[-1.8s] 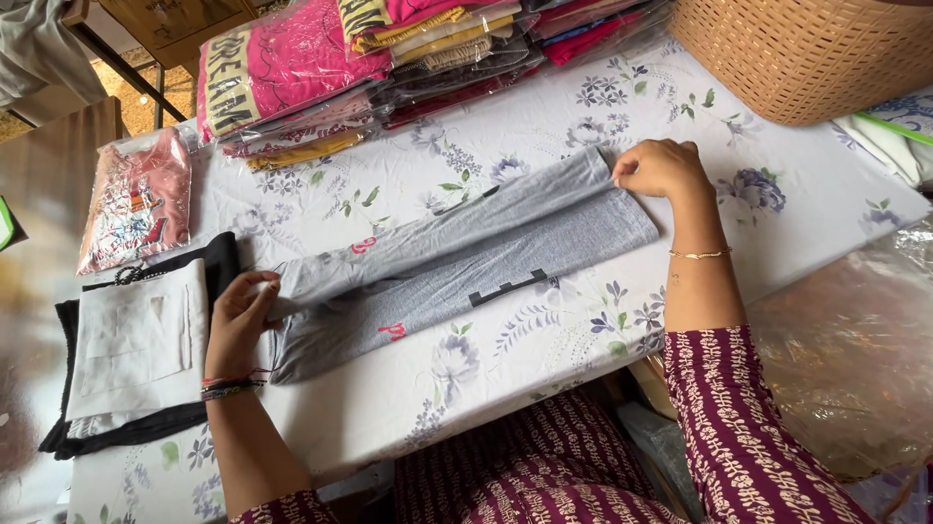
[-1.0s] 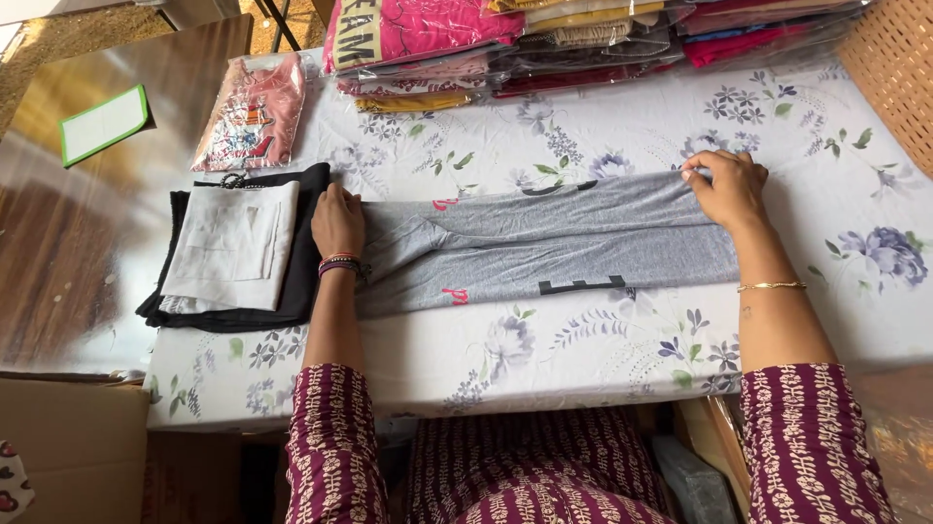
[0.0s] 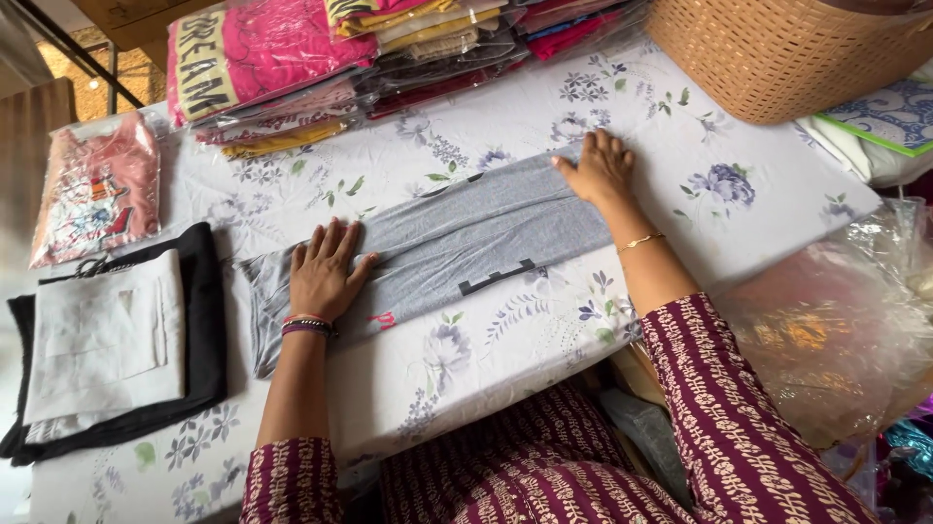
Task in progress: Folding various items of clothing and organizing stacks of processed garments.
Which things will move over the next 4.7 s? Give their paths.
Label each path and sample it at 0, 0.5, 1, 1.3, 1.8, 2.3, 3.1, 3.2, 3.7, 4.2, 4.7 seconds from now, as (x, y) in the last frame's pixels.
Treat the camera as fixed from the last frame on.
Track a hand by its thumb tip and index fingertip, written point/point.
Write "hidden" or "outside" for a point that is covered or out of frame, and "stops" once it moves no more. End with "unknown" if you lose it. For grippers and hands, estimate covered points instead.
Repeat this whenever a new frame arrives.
gray T-shirt with pink lettering: (434, 255) (425, 249) (363, 287) (354, 284) (349, 279) (361, 276) (334, 306) (348, 307) (383, 278) (383, 271) (245, 356)
left hand: (374, 257)/(353, 221) (456, 214)/(429, 188) (265, 235)/(304, 233) (304, 262)/(284, 243) (265, 289)/(258, 264) (344, 244)/(317, 226) (365, 372)/(327, 308) (335, 359)/(326, 317) (285, 320)/(278, 304) (379, 322)/(341, 281) (245, 417)/(143, 380)
right hand: (555, 161)/(588, 133) (561, 140)/(567, 131) (348, 218)/(332, 175) (326, 242)/(318, 196) (388, 295)/(368, 253) (381, 261)/(375, 221) (418, 257)/(409, 259) (428, 256)/(413, 249) (410, 177)/(418, 169) (426, 215)/(424, 186) (294, 260)/(258, 217)

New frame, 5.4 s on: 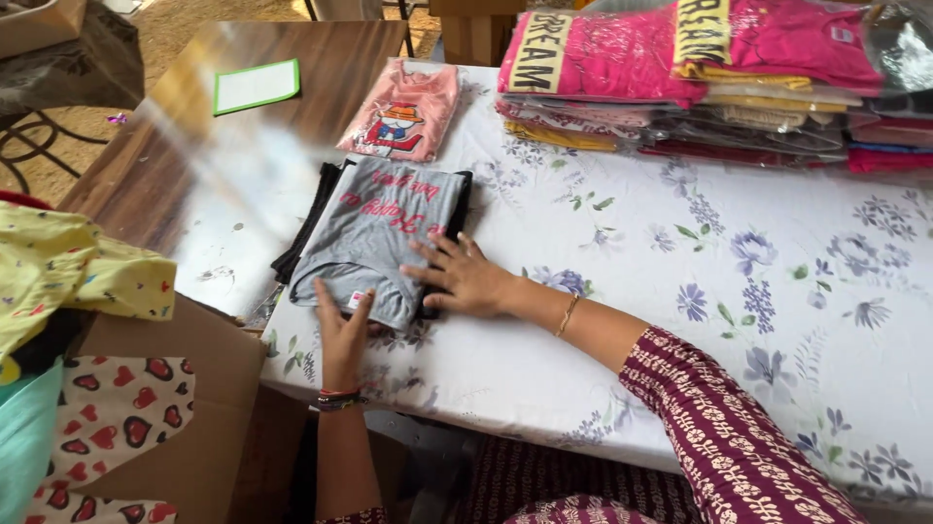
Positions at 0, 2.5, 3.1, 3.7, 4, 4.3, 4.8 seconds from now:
gray T-shirt with pink lettering: (379, 240) (430, 247) stops
mint green printed T-shirt: hidden (90, 255) (715, 238) (729, 278) (719, 279) (813, 313) (752, 342)
left hand: (371, 292)/(312, 273) (229, 157)/(171, 102) (677, 134)/(667, 141) (717, 278)/(741, 253) (794, 386)/(813, 364) (835, 380)/(890, 338) (692, 287)/(712, 265)
right hand: (426, 298)/(406, 264) (652, 307)/(638, 272) (808, 209)/(782, 215) (747, 267)/(759, 250) (822, 209)/(807, 209) (802, 278)/(780, 263) (766, 411)/(793, 331)

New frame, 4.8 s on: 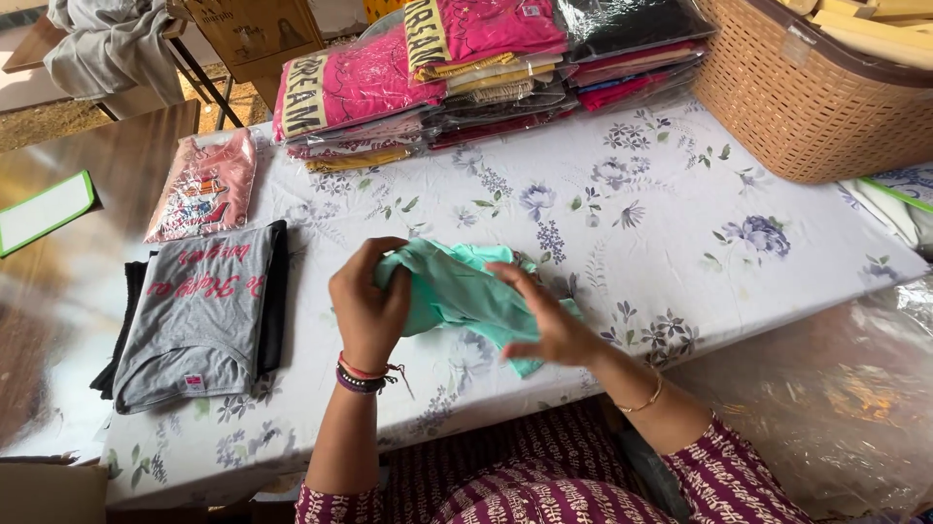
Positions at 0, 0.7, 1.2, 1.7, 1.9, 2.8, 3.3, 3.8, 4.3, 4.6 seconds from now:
mint green printed T-shirt: (464, 294) (453, 304) (467, 322) (481, 274) (488, 260) (499, 258) (485, 247) (487, 232) (506, 229) (502, 237)
left hand: (404, 269)/(409, 247) (237, 262)/(218, 242) (278, 228)/(270, 201) (318, 183)/(320, 169) (346, 184)/(344, 161) (339, 188)/(343, 184) (364, 225)/(342, 195) (404, 421)/(417, 339) (354, 385)/(364, 372) (360, 394)/(367, 378)
right hand: (494, 342)/(483, 275) (661, 243)/(660, 218) (634, 165)/(629, 146) (611, 145)/(610, 144) (605, 143)/(612, 141) (619, 155)/(621, 140) (639, 227)/(659, 186) (657, 286)/(654, 272) (725, 263)/(715, 250) (713, 276)/(704, 269)

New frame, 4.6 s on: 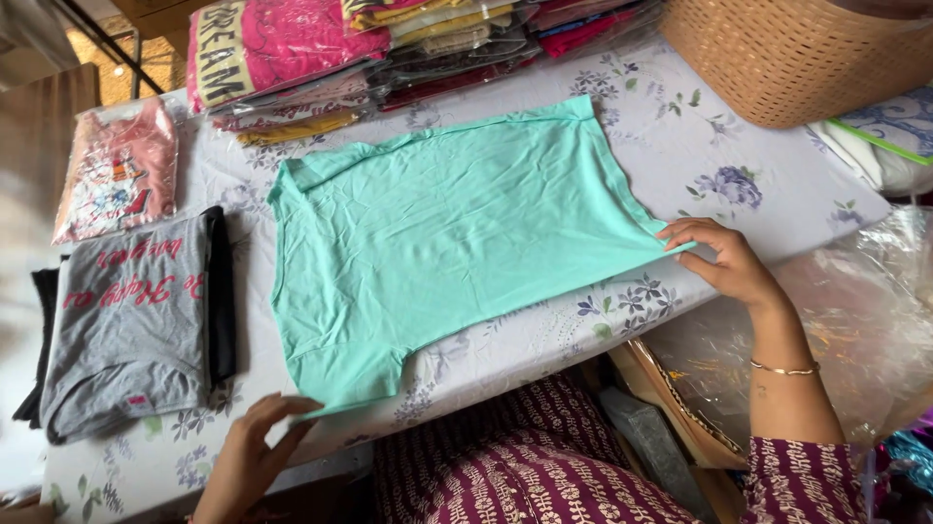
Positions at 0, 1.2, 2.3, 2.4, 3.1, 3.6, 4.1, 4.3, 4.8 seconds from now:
mint green printed T-shirt: (452, 233) (456, 203) (468, 195) (465, 192) (474, 179) (463, 199) (457, 195) (450, 214) (447, 221)
left hand: (309, 423)/(316, 404) (293, 272)/(276, 277) (318, 290)/(300, 266) (308, 252)/(300, 241) (329, 201)/(321, 197) (309, 161)/(297, 152) (301, 158)/(293, 152) (291, 180)/(283, 166) (335, 208)/(328, 202)
right hand: (677, 260)/(668, 252) (616, 166)/(632, 152) (608, 223)/(612, 186) (580, 217)/(581, 183) (487, 216)/(474, 192) (551, 116)/(536, 101) (579, 94)/(574, 90) (592, 104)/(586, 99) (512, 167)/(514, 135)

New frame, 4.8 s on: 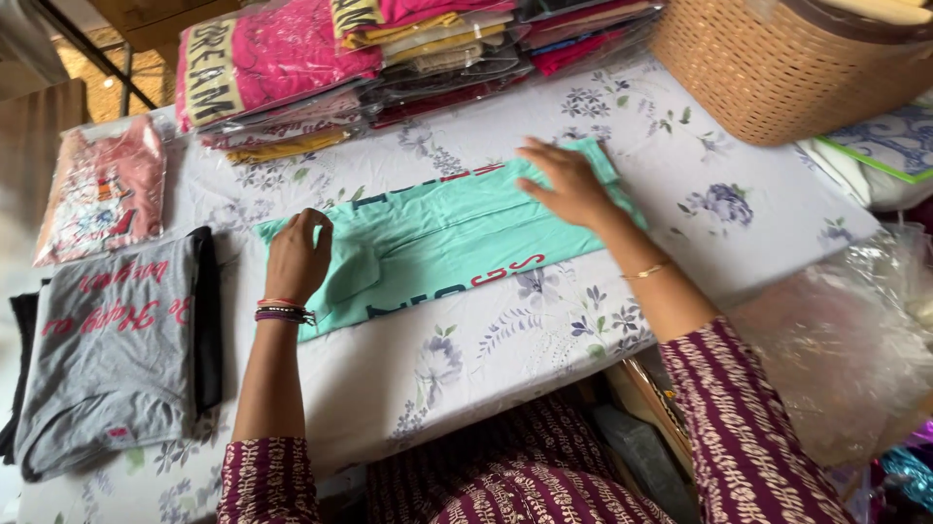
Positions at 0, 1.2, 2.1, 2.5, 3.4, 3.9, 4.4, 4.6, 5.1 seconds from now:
mint green printed T-shirt: (452, 240) (467, 238) (476, 231) (459, 238) (375, 254) (374, 256) (377, 254) (378, 245) (373, 250)
left hand: (337, 231)/(330, 225) (375, 273)/(336, 219) (385, 241)/(382, 230) (371, 219)/(365, 203) (322, 255)/(293, 213) (394, 226)/(378, 194) (326, 228)/(298, 205) (383, 221)/(371, 193) (349, 259)/(322, 228)
right hand: (518, 185)/(518, 152) (593, 175)/(622, 154) (613, 166)/(620, 162) (570, 148)/(561, 126) (404, 256)/(398, 210) (404, 257)/(394, 218) (406, 217)/(414, 182) (396, 239)/(388, 205) (454, 276)/(427, 227)

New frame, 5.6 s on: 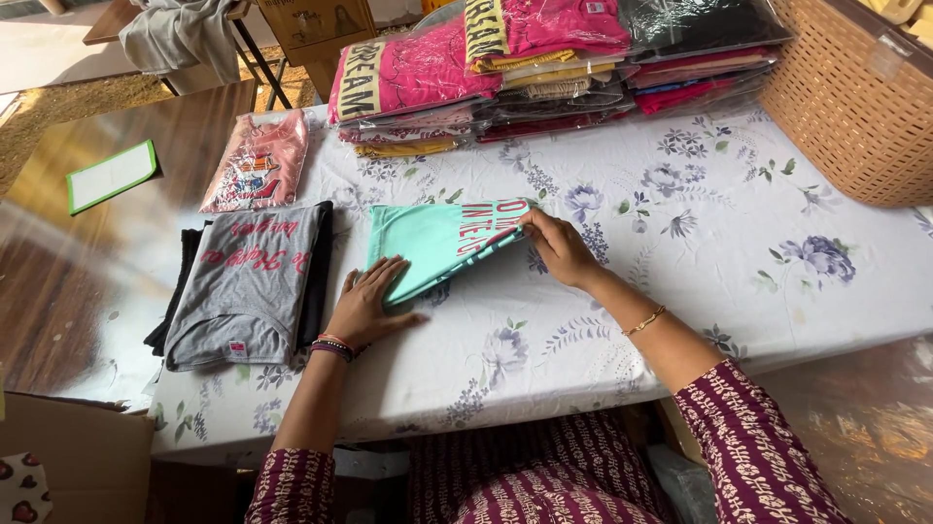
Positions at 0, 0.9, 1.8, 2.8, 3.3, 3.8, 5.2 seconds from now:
mint green printed T-shirt: (440, 245) (495, 302) (251, 314) (195, 336) stops
left hand: (416, 318)/(404, 264) (433, 334)/(408, 277) (247, 365)/(161, 361) outside unknown
right hand: (525, 236)/(519, 231) (542, 276)/(528, 254) (273, 274)/(270, 249) (511, 288)/(507, 258) (518, 290)/(511, 260) (510, 292)/(502, 267) (747, 177)/(750, 181)

